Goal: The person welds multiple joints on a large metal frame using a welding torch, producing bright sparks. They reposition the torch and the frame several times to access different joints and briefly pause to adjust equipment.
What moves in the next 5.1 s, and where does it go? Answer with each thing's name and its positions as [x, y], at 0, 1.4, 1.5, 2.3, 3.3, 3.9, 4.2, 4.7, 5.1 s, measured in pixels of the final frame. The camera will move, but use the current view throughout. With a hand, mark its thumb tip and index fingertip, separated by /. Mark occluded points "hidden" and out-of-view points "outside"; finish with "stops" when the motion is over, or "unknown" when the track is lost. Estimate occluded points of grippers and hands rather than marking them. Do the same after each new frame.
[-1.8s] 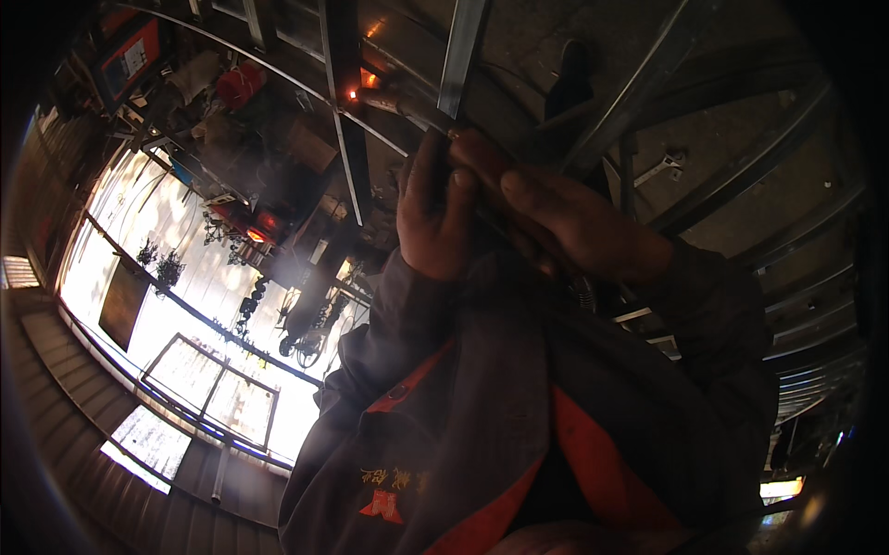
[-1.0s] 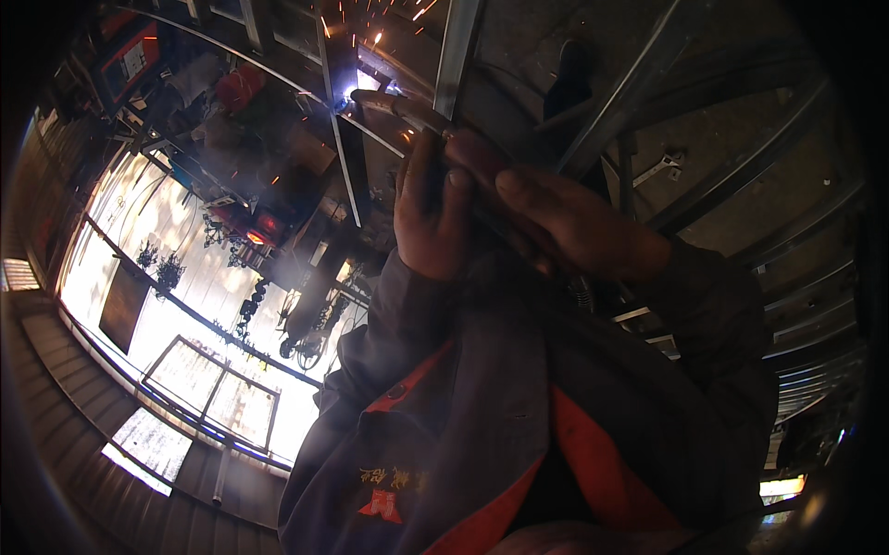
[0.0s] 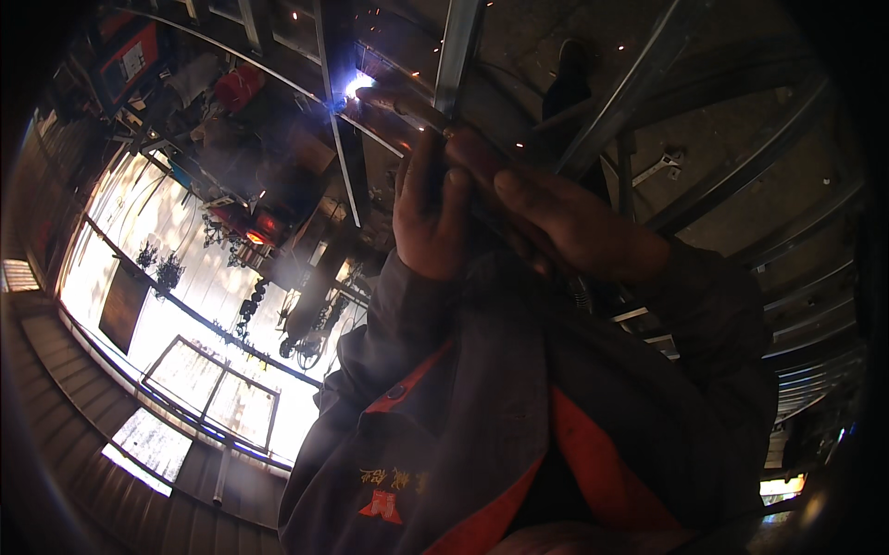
red-handled welding torch: [471, 150] [473, 144] [473, 144] [483, 142] [465, 163] [539, 190] [615, 269] [325, 390] [276, 396]
left hand: [461, 173]/[427, 127] [464, 168]/[428, 124] [462, 167]/[428, 123] [478, 166]/[438, 116] [469, 196]/[441, 130] [480, 227]/[457, 150] [435, 241]/[442, 233] [334, 264]/[337, 244] [299, 270]/[293, 252]
right hand: [502, 173]/[462, 165] [507, 166]/[460, 155] [506, 166]/[460, 153] [517, 161]/[470, 153] [498, 194]/[458, 182] [584, 238]/[525, 229] [613, 370]/[532, 279] [346, 424]/[337, 358] [288, 416]/[287, 368]

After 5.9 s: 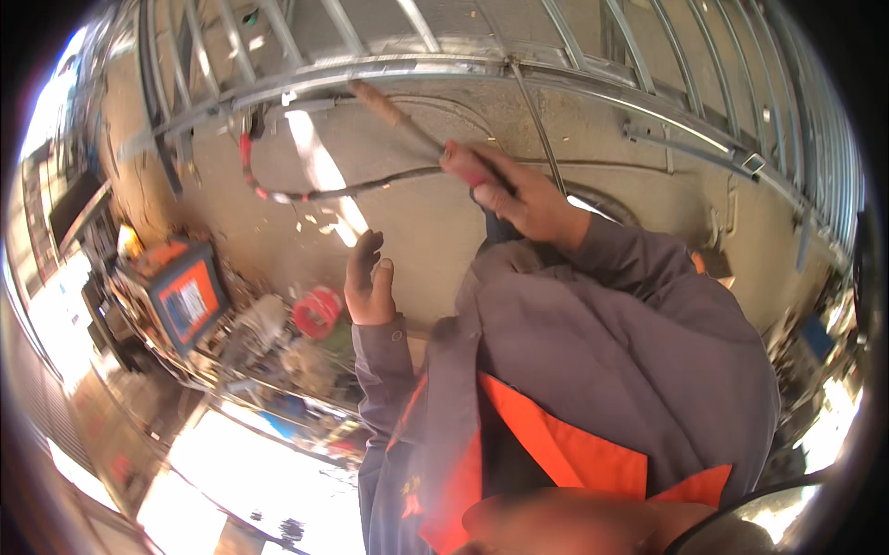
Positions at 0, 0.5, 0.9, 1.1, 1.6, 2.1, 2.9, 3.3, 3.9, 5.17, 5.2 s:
red-handled welding torch: [465, 164] [515, 112] [487, 133] [427, 126] [431, 111] [432, 109] stops
left hand: [388, 265]/[367, 233] [420, 117]/[419, 93] [435, 108]/[456, 93] [430, 113]/[460, 94] [428, 116]/[462, 85] [426, 112]/[463, 83] stops
right hand: [482, 190]/[472, 147] [517, 129]/[518, 107] [480, 148]/[462, 131] [424, 136]/[421, 118] [428, 129]/[403, 102] stops

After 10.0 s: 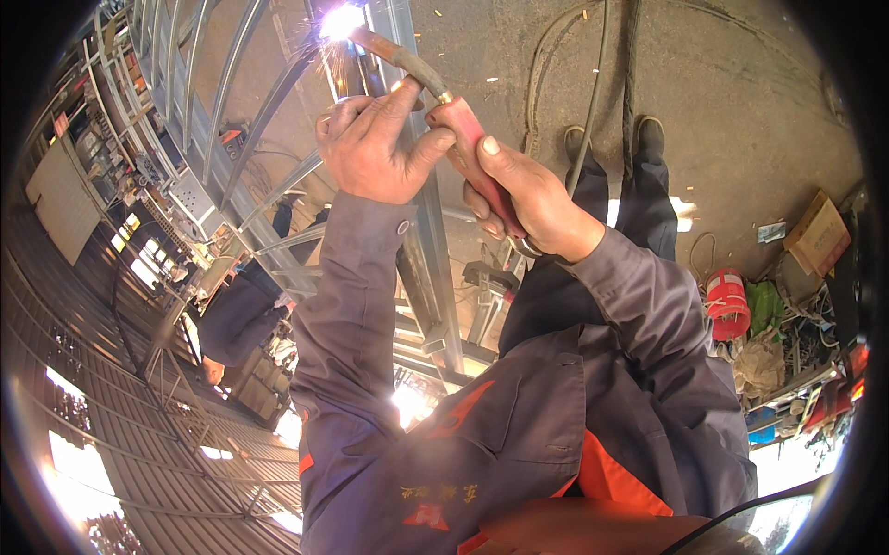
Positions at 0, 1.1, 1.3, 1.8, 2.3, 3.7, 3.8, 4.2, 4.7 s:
red-handled welding torch: [457, 121] [452, 121] [452, 124] [448, 122] [445, 122] [539, 390] [533, 399] [527, 388] [538, 394]
left hand: [462, 140]/[417, 80] [459, 141]/[413, 83] [457, 143]/[412, 86] [453, 138]/[408, 82] [450, 141]/[405, 83] [560, 377]/[557, 356] [561, 384]/[561, 365] [533, 401]/[524, 397] [485, 394]/[477, 389]
right hand: [487, 134]/[452, 172] [481, 132]/[457, 179] [482, 136]/[459, 185] [475, 135]/[447, 171] [469, 139]/[443, 163] [553, 421]/[547, 363] [542, 427]/[532, 371] [538, 413]/[532, 368] [543, 413]/[536, 378]

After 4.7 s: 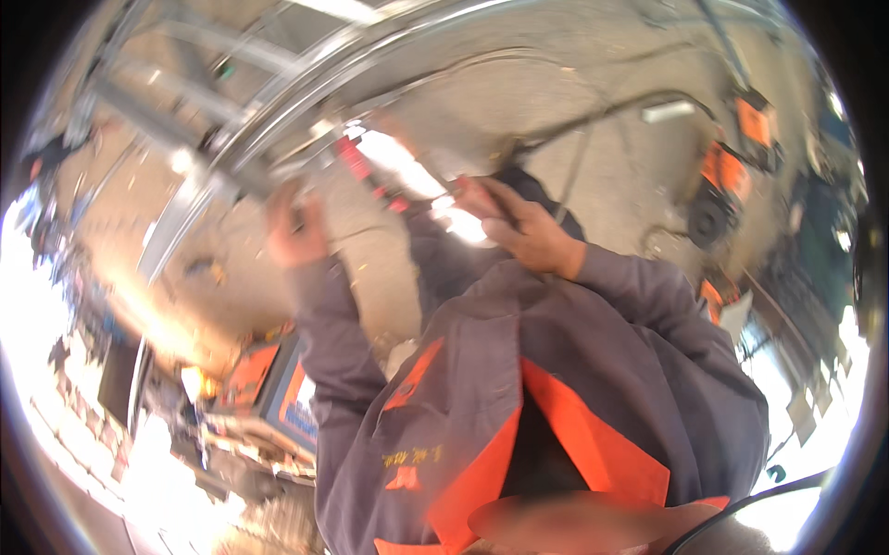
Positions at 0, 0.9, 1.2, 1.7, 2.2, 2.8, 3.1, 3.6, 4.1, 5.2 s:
red-handled welding torch: [475, 197] [241, 261] [327, 181] [287, 185] stops
left hand: [308, 197]/[296, 183] [267, 226]/[272, 222] [298, 192]/[291, 184] [289, 178]/[268, 180] [292, 177]/[266, 177] stops
right hand: [478, 226]/[474, 179] [256, 292]/[255, 241] [336, 196]/[331, 178] [297, 182]/[297, 202] [299, 175]/[296, 199] [300, 174]/[294, 200] [299, 175]/[299, 204] [301, 175]/[301, 204] [301, 175]/[301, 204] [300, 174]/[311, 203]

